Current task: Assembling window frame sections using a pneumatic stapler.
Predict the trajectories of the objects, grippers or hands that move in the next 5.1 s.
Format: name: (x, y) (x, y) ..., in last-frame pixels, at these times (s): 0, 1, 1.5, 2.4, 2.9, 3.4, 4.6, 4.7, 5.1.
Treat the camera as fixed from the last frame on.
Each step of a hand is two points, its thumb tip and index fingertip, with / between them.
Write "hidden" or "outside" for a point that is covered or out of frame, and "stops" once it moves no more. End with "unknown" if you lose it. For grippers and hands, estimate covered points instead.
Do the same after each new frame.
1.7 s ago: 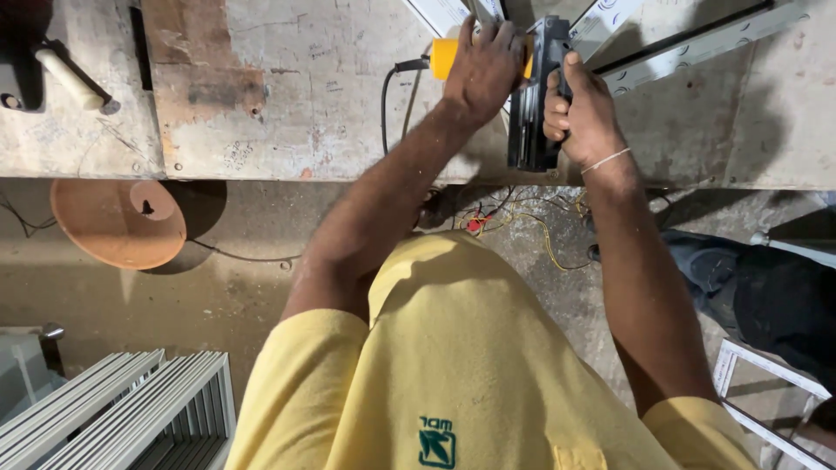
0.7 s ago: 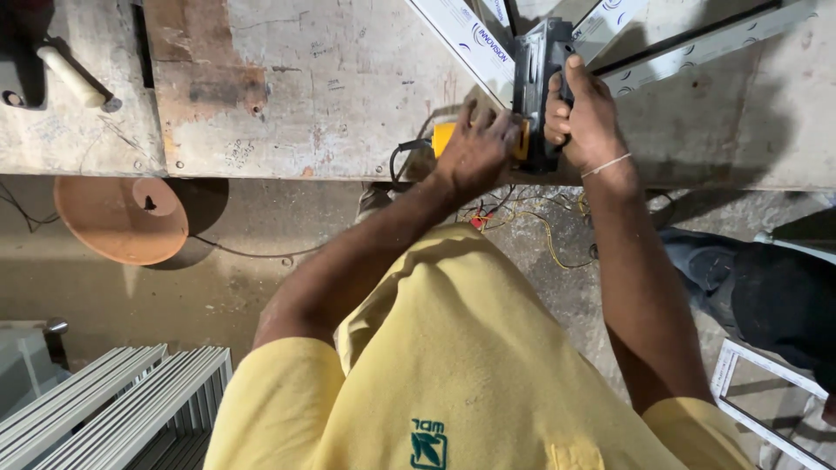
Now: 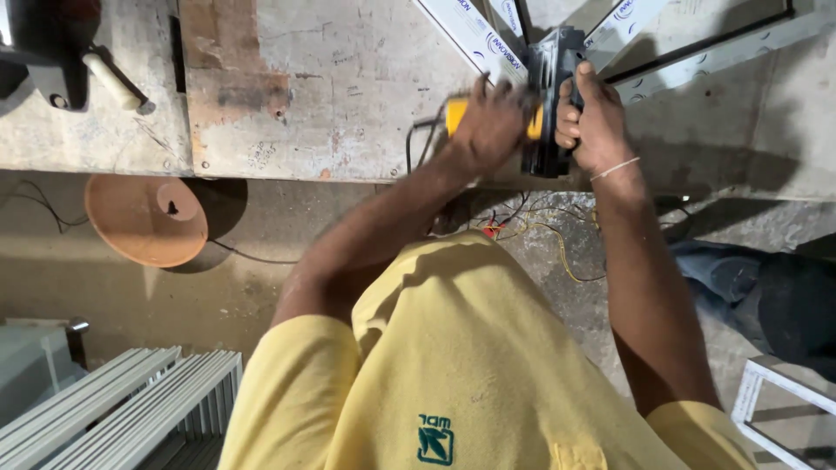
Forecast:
yellow and black power tool: (545, 107) (536, 309) (525, 296) (527, 293) (519, 202) (530, 80) (520, 99) (521, 98) (516, 110)
white window frame: (536, 46) outside outside outside (551, 8) outside (556, 9) stops
left hand: (529, 143)/(538, 96) (424, 9)/outside (464, 141)/(445, 76) (444, 79)/(497, 31) (475, 63)/(523, 21) (519, 17)/outside (516, 82)/(533, 65) (518, 78)/(539, 57) (480, 144)/(507, 107)
right hand: (588, 64)/(568, 93) (541, 331)/(528, 340) (530, 307)/(509, 315) (534, 307)/(518, 316) (545, 228)/(519, 237) (574, 87)/(548, 102) (567, 91)/(539, 112) (565, 91)/(538, 110) (574, 92)/(544, 113)

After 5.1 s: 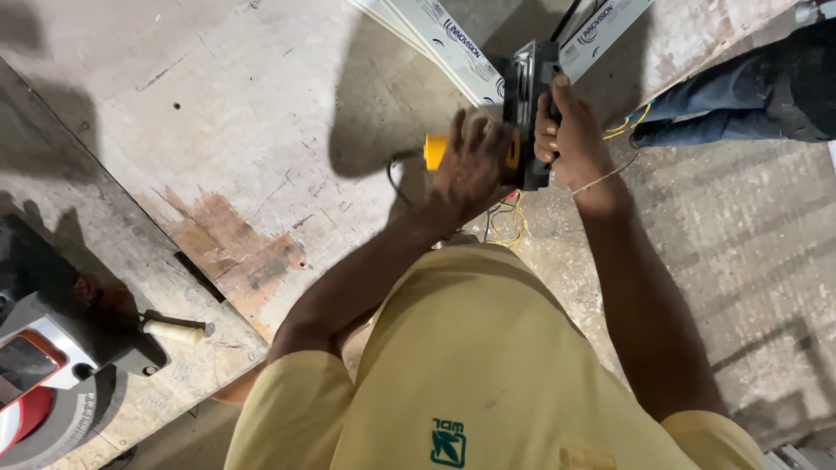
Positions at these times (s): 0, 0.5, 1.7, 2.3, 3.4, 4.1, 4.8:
yellow and black power tool: (520, 124) (515, 128) (520, 120) (538, 174) (592, 213) (613, 227) (474, 96)
white window frame: (512, 39) (512, 39) (512, 39) (512, 39) outside outside (403, 21)
left hand: (508, 172)/(510, 126) (504, 162)/(506, 119) (493, 136)/(508, 102) (480, 87)/(465, 79) outside (464, 113)/(485, 56) (407, 83)/(395, 78)
right hand: (563, 77)/(547, 110) (557, 78)/(541, 109) (563, 79)/(543, 110) (579, 185)/(564, 211) (598, 219)/(594, 236) (617, 245)/(604, 257) (508, 70)/(500, 100)

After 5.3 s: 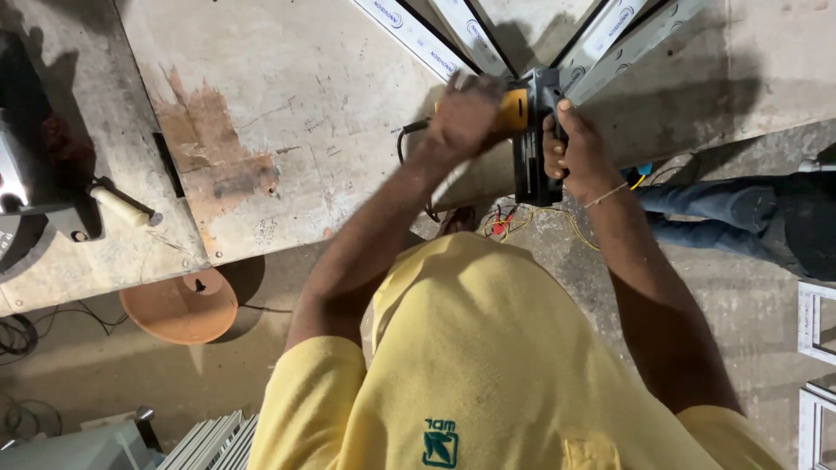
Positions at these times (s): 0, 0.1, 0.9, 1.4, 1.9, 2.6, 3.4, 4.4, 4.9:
yellow and black power tool: (525, 124) (527, 127) (522, 136) (525, 137) (523, 153) (524, 141) (540, 145) (570, 266) (598, 293)
white window frame: (503, 42) (503, 42) (503, 42) (503, 42) (503, 42) (503, 42) (499, 24) outside outside
left hand: (519, 133)/(495, 88) (518, 138)/(510, 90) (516, 141)/(507, 96) (522, 147)/(512, 102) (524, 195)/(519, 147) (519, 151)/(516, 113) (517, 120)/(499, 80) (470, 139)/(435, 88) (607, 49)/(592, 37)
right hand: (565, 102)/(550, 128) (564, 103)/(549, 128) (560, 107)/(546, 134) (562, 108)/(546, 135) (563, 110)/(547, 138) (564, 110)/(549, 138) (579, 143)/(564, 173) (589, 282)/(570, 294) (613, 303)/(598, 312)

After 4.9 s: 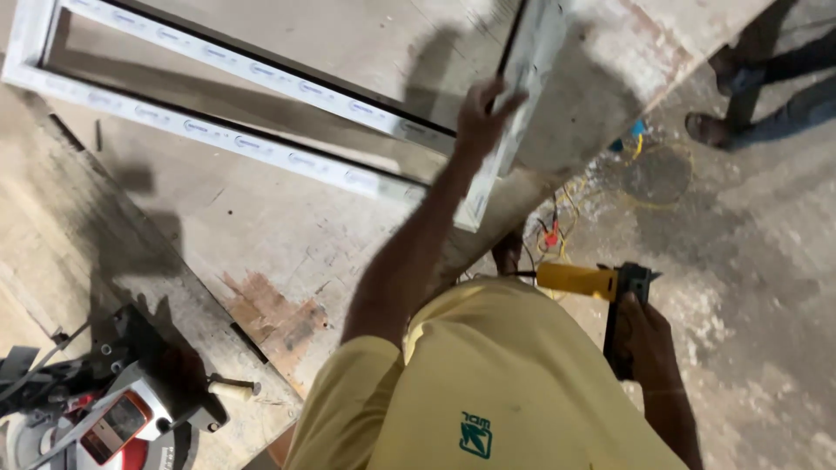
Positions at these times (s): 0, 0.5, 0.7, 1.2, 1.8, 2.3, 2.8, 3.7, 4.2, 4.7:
yellow and black power tool: (611, 292) (593, 294) (594, 291) (578, 251) (495, 139) (497, 134) (497, 138) (495, 148) (489, 135) (489, 140)
white window frame: (287, 78) (303, 81) (316, 81) (321, 83) (377, 104) (442, 123) stops
left hand: (507, 101)/(499, 92) (445, 194)/(446, 164) (457, 194)/(455, 165) (463, 164)/(457, 136) (451, 133)/(419, 135) (478, 135)/(434, 121) (510, 161)/(473, 134) (512, 177)/(490, 142) (486, 144)/(460, 118) (500, 151)/(470, 122)
right hand: (629, 297)/(619, 310) (610, 301)/(602, 313) (609, 301)/(602, 315) (611, 251)/(597, 272) (518, 104)/(518, 129) (512, 100)/(517, 126) (509, 92)/(510, 119) (504, 97)/(507, 122) stops

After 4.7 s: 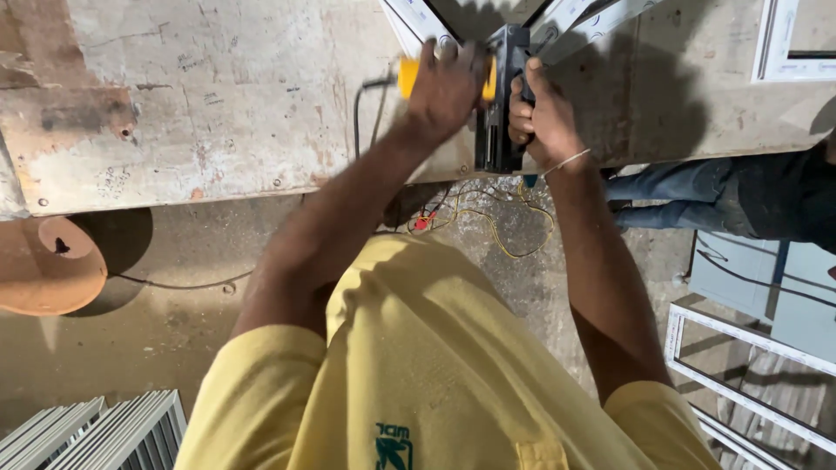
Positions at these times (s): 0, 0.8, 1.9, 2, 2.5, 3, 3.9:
yellow and black power tool: (491, 91) (513, 166) (528, 279) (522, 272) (529, 272) (522, 275) (523, 246)
white window frame: (490, 29) outside outside outside outside outside outside
left hand: (492, 110)/(484, 58) (496, 80)/(476, 55) (331, 145)/(326, 171) (285, 154)/(283, 166) (176, 169)/(112, 174) (388, 142)/(347, 68) (352, 162)/(315, 109)
right hand: (537, 61)/(518, 90) (557, 181)/(538, 202) (549, 284)/(538, 300) (542, 275)/(532, 288) (548, 270)/(543, 293) (534, 281)/(522, 294) (541, 242)/(531, 268)

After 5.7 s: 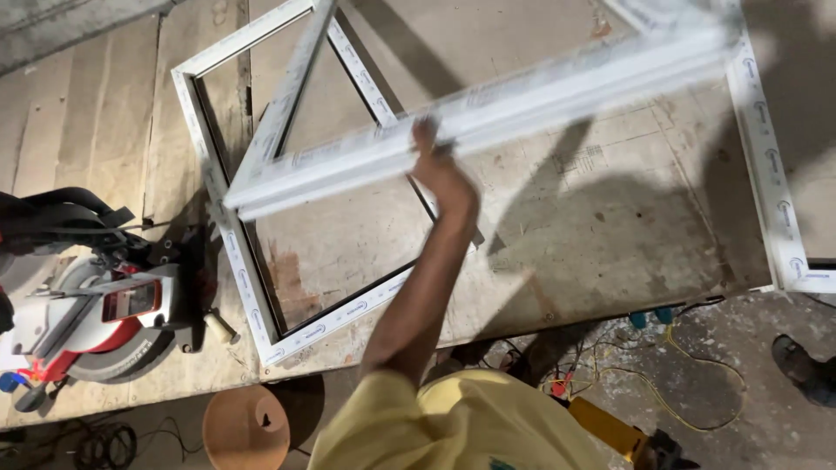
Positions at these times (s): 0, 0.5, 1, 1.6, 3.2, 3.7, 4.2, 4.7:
yellow and black power tool: hidden hidden (623, 406) (567, 399) hidden hidden hidden (473, 323)
white window frame: (313, 183) (313, 183) (313, 183) (313, 183) (342, 197) (357, 207) (379, 199) (331, 181)
white window frame: (470, 65) (343, 168) (278, 218) (263, 221) (336, 189) (358, 194) (373, 189) (336, 180)
left hand: (421, 131)/(426, 114) (318, 255)/(337, 246) (237, 306)/(264, 292) (376, 307)/(340, 276) (276, 266)/(244, 267) (296, 248)/(283, 241) (317, 226)/(303, 212) (411, 279)/(408, 238)

